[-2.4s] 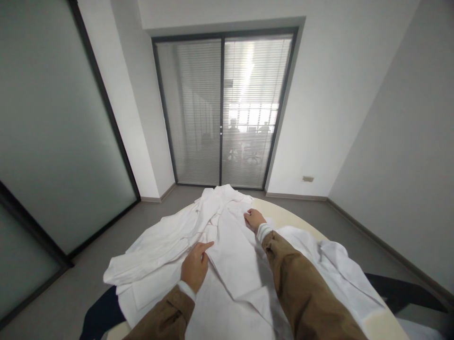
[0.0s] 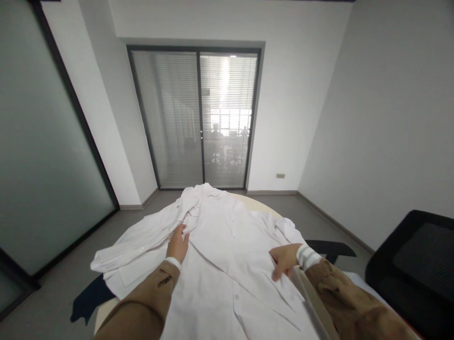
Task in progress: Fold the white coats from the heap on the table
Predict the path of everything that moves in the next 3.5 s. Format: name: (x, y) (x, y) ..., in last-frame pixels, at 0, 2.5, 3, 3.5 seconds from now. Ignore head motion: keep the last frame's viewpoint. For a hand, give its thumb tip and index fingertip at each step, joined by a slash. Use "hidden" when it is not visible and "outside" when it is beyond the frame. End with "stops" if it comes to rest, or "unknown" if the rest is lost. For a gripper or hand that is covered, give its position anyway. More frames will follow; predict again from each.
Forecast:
white coat: (233, 269) (236, 263) (239, 264) (242, 270)
left hand: (187, 233)/(187, 226) (238, 314)/(251, 287) (238, 298)/(246, 264) (246, 253)/(241, 236)
right hand: (279, 286)/(270, 279) (312, 200)/(309, 195) (267, 223)/(267, 214) (268, 231)/(266, 224)

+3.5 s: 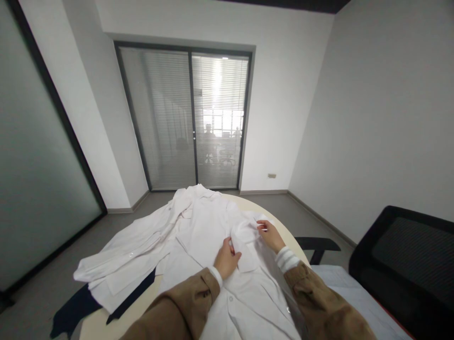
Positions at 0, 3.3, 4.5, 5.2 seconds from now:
white coat: (234, 269) (223, 254) (229, 264) (229, 265)
left hand: (237, 253)/(233, 236) (203, 270)/(205, 274) (199, 269)/(195, 276) (200, 273)/(199, 279)
right hand: (259, 230)/(257, 223) (254, 217)/(256, 219) (273, 238)/(275, 240) (264, 222)/(268, 228)

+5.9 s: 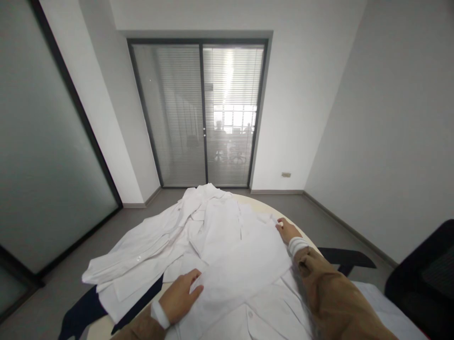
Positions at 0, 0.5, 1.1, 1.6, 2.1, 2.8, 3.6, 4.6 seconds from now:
white coat: (243, 271) (245, 274) (244, 275) (240, 269) (238, 272) (238, 276) (251, 277) (253, 274)
left hand: (201, 286)/(204, 283) (201, 287)/(205, 279) (202, 289)/(203, 282) (203, 317)/(202, 301) (200, 245)/(200, 238) (199, 242)/(199, 246) (231, 276)/(233, 264) (244, 290)/(243, 281)
right hand: (278, 225)/(278, 223) (273, 228)/(276, 220) (268, 232)/(274, 226) (254, 227)/(259, 218) (234, 238)/(237, 223) (215, 249)/(218, 233) (217, 232)/(225, 213) (230, 217)/(236, 215)

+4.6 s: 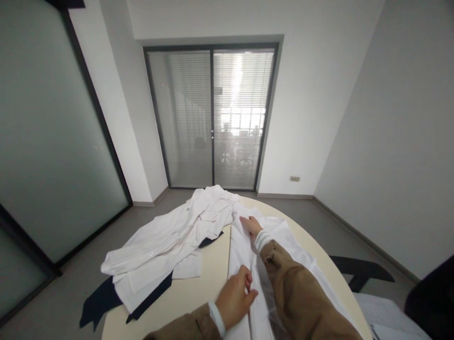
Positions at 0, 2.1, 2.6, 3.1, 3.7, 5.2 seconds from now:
white coat: (261, 278) (270, 290) (269, 289) (264, 275) (254, 263) (273, 285)
left hand: (253, 292)/(252, 283) outside outside outside/(267, 297) (254, 304)/(260, 289) (256, 288)/(259, 268)
right hand: (239, 220)/(244, 218) (264, 244)/(270, 233) (266, 273)/(269, 239) (248, 219)/(250, 216) (237, 207)/(237, 205) (294, 241)/(297, 245)

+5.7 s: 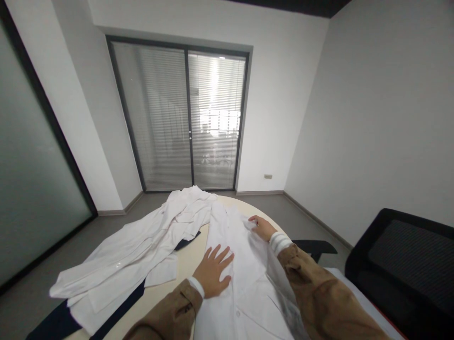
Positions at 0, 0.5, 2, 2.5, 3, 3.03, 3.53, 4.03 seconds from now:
white coat: (241, 274) (235, 272) (221, 278) (224, 270) (222, 270) (222, 271) (220, 272) (218, 273)
left hand: (227, 281)/(235, 256) (225, 282)/(233, 257) (214, 333)/outside (218, 322)/(234, 322) outside outside outside outside

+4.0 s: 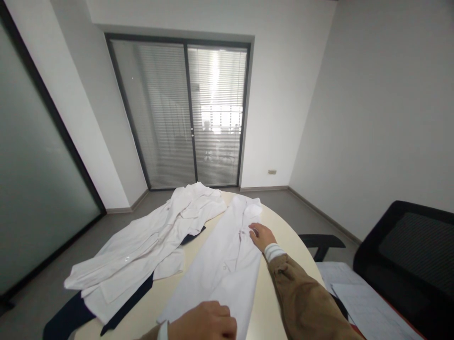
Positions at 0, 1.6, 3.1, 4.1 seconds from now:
white coat: (224, 266) (218, 267) (234, 261) (239, 251)
left hand: outside outside (234, 301)/(248, 274) (237, 295)/(246, 272)
right hand: (252, 232)/(249, 227) (242, 227)/(239, 223) (242, 242)/(241, 227) (257, 206)/(257, 208)

